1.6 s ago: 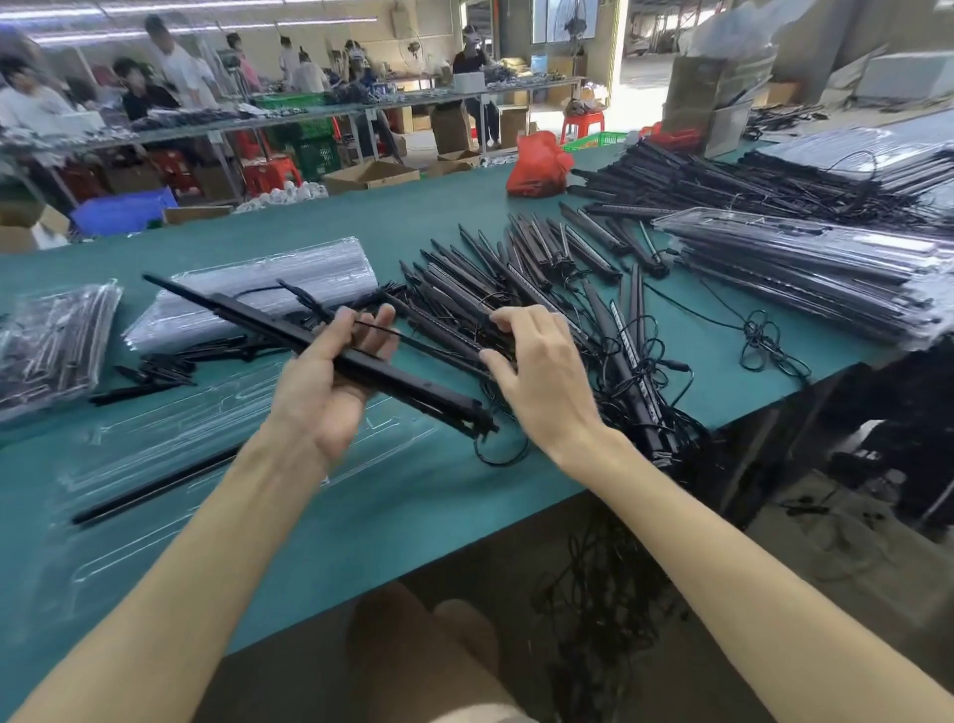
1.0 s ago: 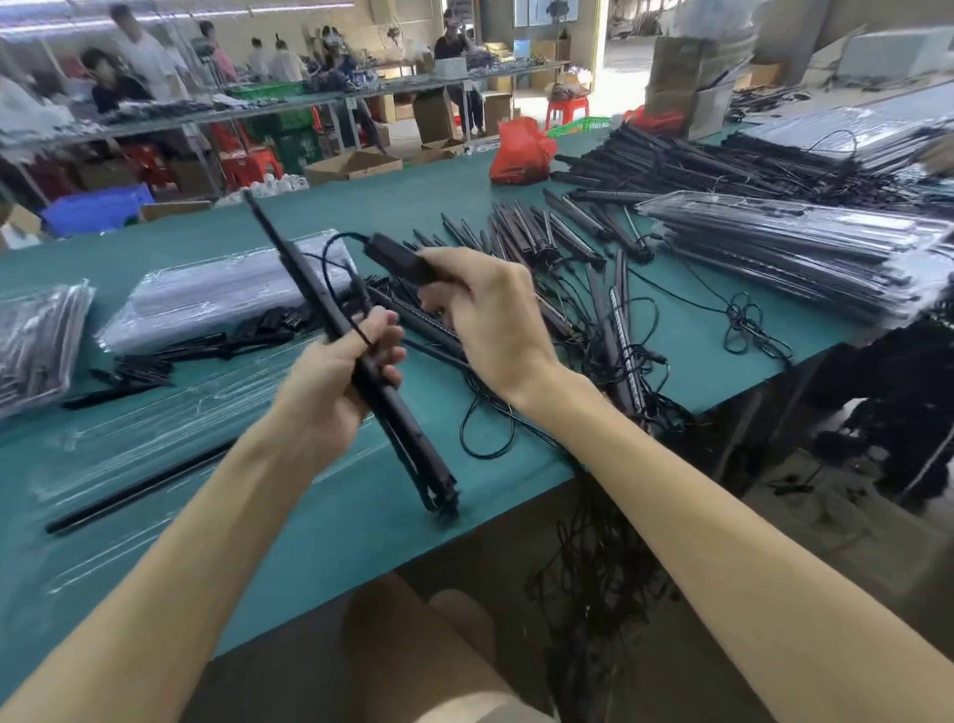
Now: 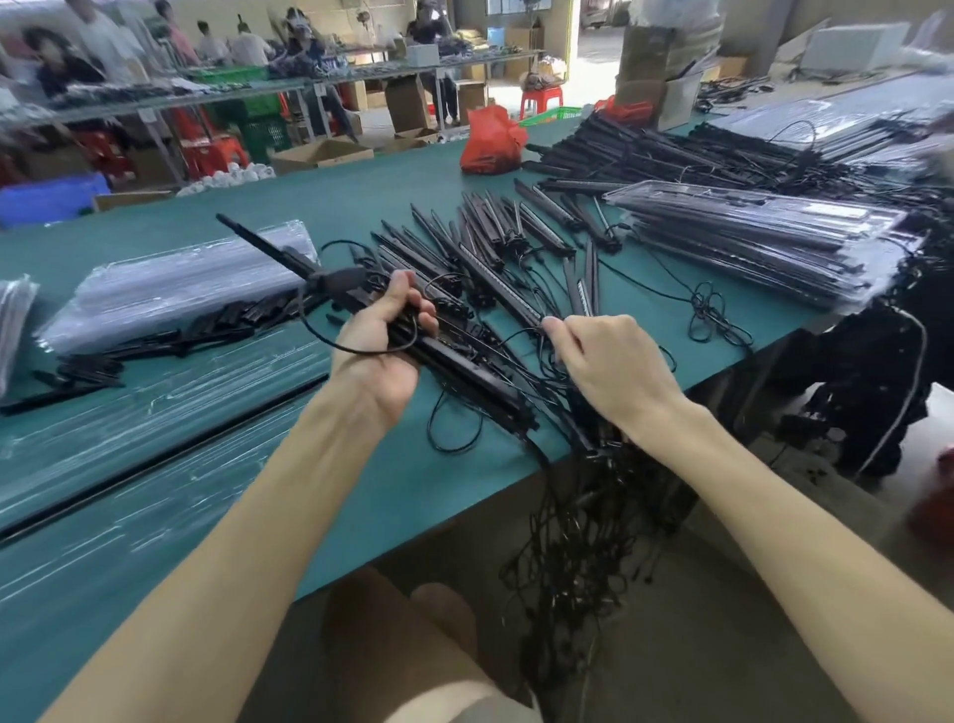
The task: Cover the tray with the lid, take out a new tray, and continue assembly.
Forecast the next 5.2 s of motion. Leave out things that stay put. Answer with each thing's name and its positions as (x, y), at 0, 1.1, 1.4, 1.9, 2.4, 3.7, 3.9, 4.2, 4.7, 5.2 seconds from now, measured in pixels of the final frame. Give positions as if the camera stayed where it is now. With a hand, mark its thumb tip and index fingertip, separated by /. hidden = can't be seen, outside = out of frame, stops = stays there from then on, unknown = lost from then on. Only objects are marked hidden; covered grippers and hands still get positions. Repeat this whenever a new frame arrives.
black LED light bar set with USB cable: (400, 335) (458, 344) (454, 354) (449, 364) (445, 377) (413, 366) (420, 373) (402, 362) (354, 334) (379, 340)
black LED light bar set: (580, 310) (580, 310) (580, 310) (580, 310) (551, 300) (569, 353) stops
left hand: (412, 277)/(420, 281) (506, 315)/(518, 311) (493, 314)/(497, 316) (484, 322)/(489, 322) (482, 340)/(486, 340) (442, 318)/(450, 324) (453, 328)/(460, 334) (429, 318)/(433, 322) (367, 267)/(370, 274) (401, 282)/(406, 288)
right hand: (551, 316)/(583, 368) (456, 229)/(462, 241) (494, 239)/(489, 263) (509, 351)/(546, 319) (543, 316)/(555, 318) (507, 342)/(520, 349) (519, 321)/(527, 326) (553, 310)/(560, 317) (537, 329)/(532, 330) (512, 316)/(514, 332)

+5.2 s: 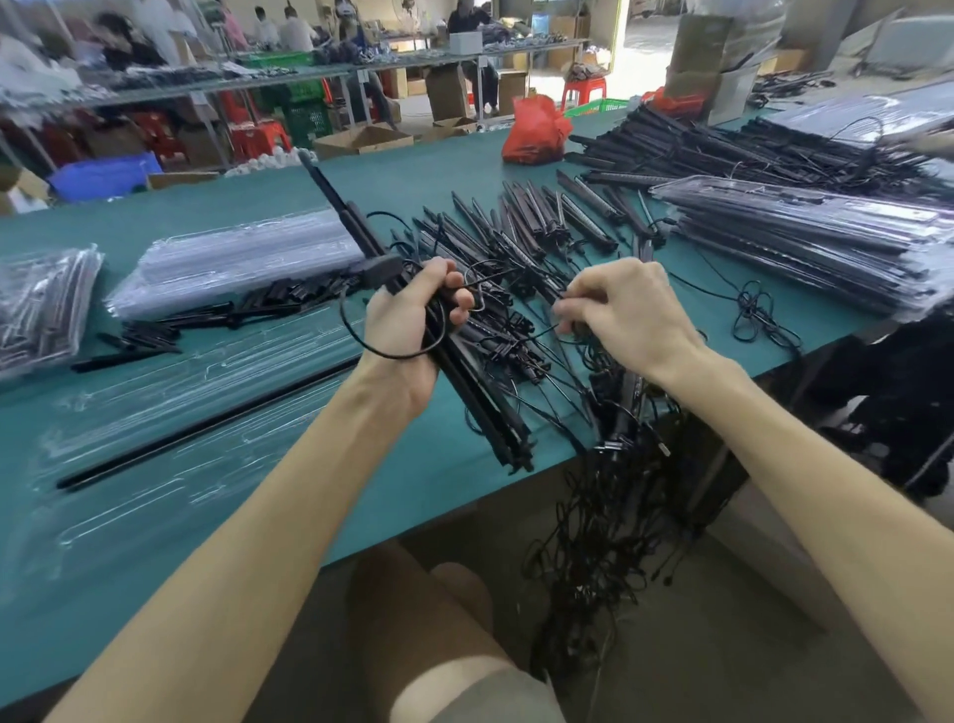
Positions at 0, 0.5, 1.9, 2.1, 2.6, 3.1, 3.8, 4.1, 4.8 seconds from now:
black LED light bar set with USB cable: (425, 321) (481, 322) (124, 443) (157, 429) (185, 400) (186, 411) (173, 414) (152, 425) (174, 400)
left hand: (450, 265)/(454, 271) (510, 277)/(517, 280) (165, 388)/(176, 392) (184, 371)/(197, 366) (199, 347)/(211, 319) (182, 353)/(228, 320) (167, 352)/(214, 338) (140, 370)/(180, 356) (182, 367)/(208, 373)
right hand: (556, 305)/(557, 321) (539, 197)/(545, 201) (448, 280)/(434, 274) (406, 324)/(446, 306) (221, 400)/(227, 412) (184, 462)/(211, 389) (185, 440)/(166, 452) (209, 403)/(185, 410) (266, 405)/(262, 371)

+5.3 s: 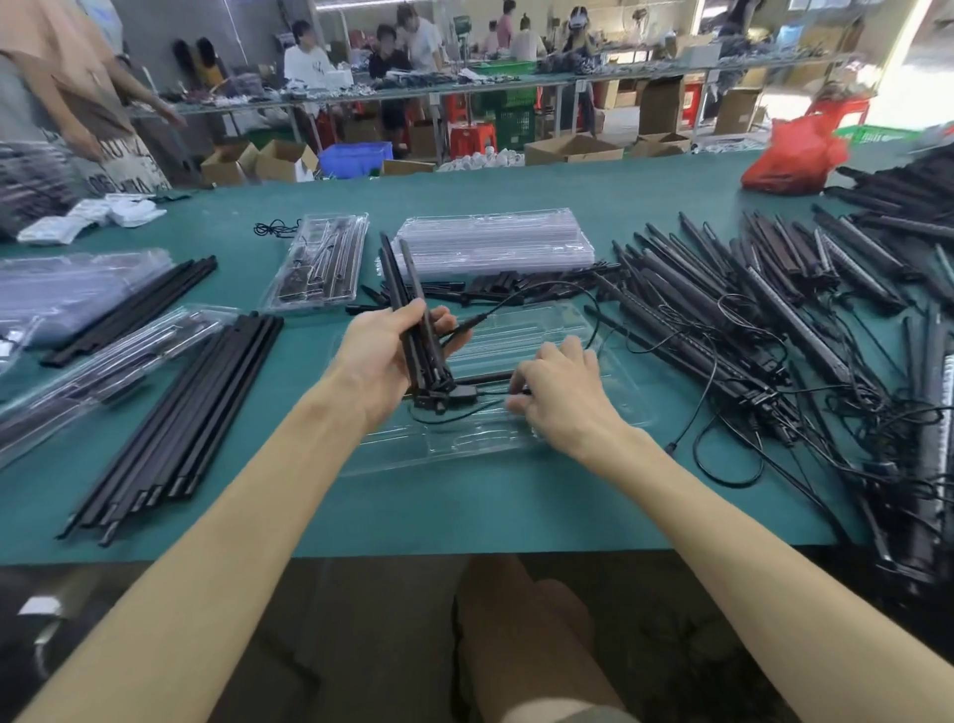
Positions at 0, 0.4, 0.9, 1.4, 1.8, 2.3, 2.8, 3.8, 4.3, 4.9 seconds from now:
black LED light bar set with USB cable: (414, 328) (409, 325) (457, 343) (484, 346) (518, 332) (545, 324) (625, 284) (624, 325) stops
left hand: (428, 307)/(437, 308) (420, 312)/(430, 320) (473, 334)/(480, 340) (507, 351)/(512, 354) (528, 363)/(519, 399) (546, 366)/(538, 394) (519, 345)/(526, 354) (444, 293)/(446, 279) (496, 288)/(493, 287) (540, 340)/(526, 320)
right hand: (504, 392)/(515, 379) (665, 330)/(655, 321) (571, 373)/(568, 369) (519, 357)/(522, 411) (538, 354)/(527, 396) (563, 347)/(549, 392) (631, 310)/(633, 358) (658, 345)/(662, 349) (641, 352)/(643, 359) (647, 356)/(647, 363)

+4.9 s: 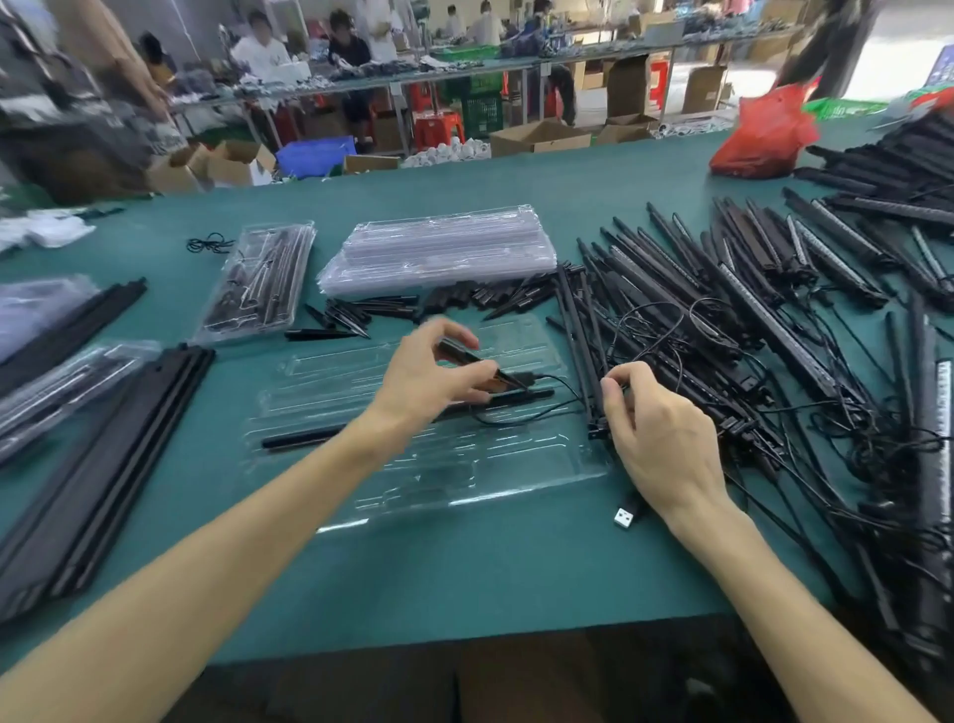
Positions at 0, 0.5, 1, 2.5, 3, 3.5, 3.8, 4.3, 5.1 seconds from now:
black LED light bar set with USB cable: (586, 352) (585, 358) (586, 352) (410, 387) (383, 418) (365, 421) (368, 426) (377, 428) (384, 443)
short black plastic spike: (480, 367) (465, 398) (484, 438) (450, 463) stops
left hand: (492, 370)/(476, 346) (455, 420)/(452, 397) (479, 441)/(474, 436) (392, 406)/(420, 404) (352, 454)/(378, 458) (340, 438)/(361, 450) (351, 475)/(349, 427) (345, 464)/(343, 447) (350, 448)/(361, 461)
right hand: (612, 383)/(613, 389) (613, 384)/(613, 390) (591, 387)/(608, 383) (517, 422)/(534, 348) (559, 404)/(584, 348) (529, 381)/(534, 366) (510, 390)/(518, 367) (630, 331)/(604, 310) (506, 421)/(493, 388)

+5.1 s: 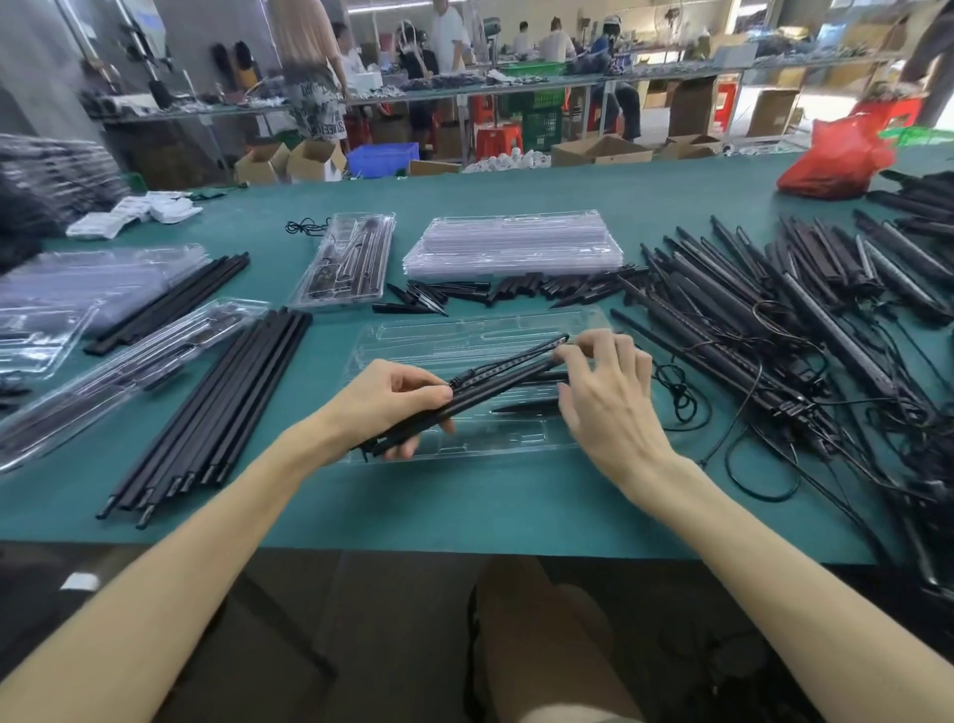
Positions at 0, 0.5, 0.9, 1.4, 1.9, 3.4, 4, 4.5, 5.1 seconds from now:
left hand: (449, 391)/(456, 404) (455, 412)/(456, 402) (434, 400)/(437, 393) (420, 364)/(424, 389) (420, 433)/(429, 391) (419, 406)/(431, 395) (406, 406)/(419, 392) (407, 400)/(419, 386) (417, 395)/(425, 387)
right hand: (578, 387)/(569, 357) (581, 396)/(585, 378) (560, 407)/(566, 394) (550, 405)/(563, 397) (570, 386)/(587, 375) (577, 392)/(578, 397) (582, 391)/(588, 394) (583, 391)/(584, 389) (581, 389)/(594, 395)

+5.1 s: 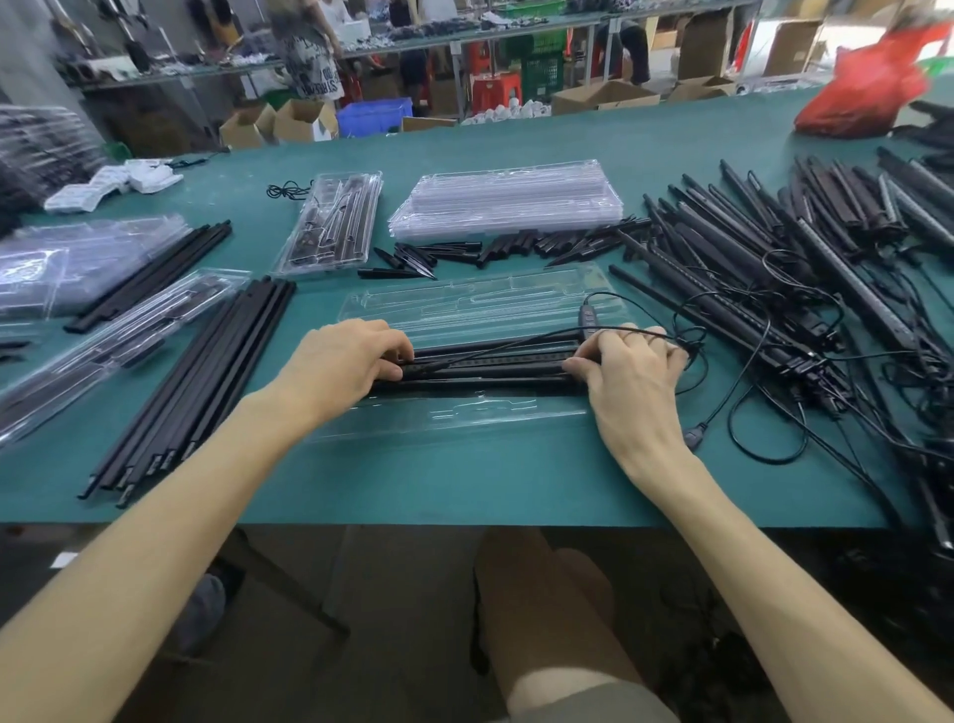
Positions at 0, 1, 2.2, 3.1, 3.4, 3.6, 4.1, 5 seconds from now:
left hand: (400, 362)/(409, 354) (411, 363)/(410, 359) (397, 359)/(390, 361) (400, 360)/(389, 363) (402, 363)/(388, 362) (397, 361)/(384, 362) (475, 369)/(473, 343) (509, 354)/(519, 322)
right hand: (572, 350)/(587, 356) (605, 349)/(594, 335) (614, 362)/(626, 304) (624, 357)/(612, 348) (614, 356)/(604, 343) (611, 356)/(604, 345) (611, 357)/(602, 356) (595, 355)/(601, 347)

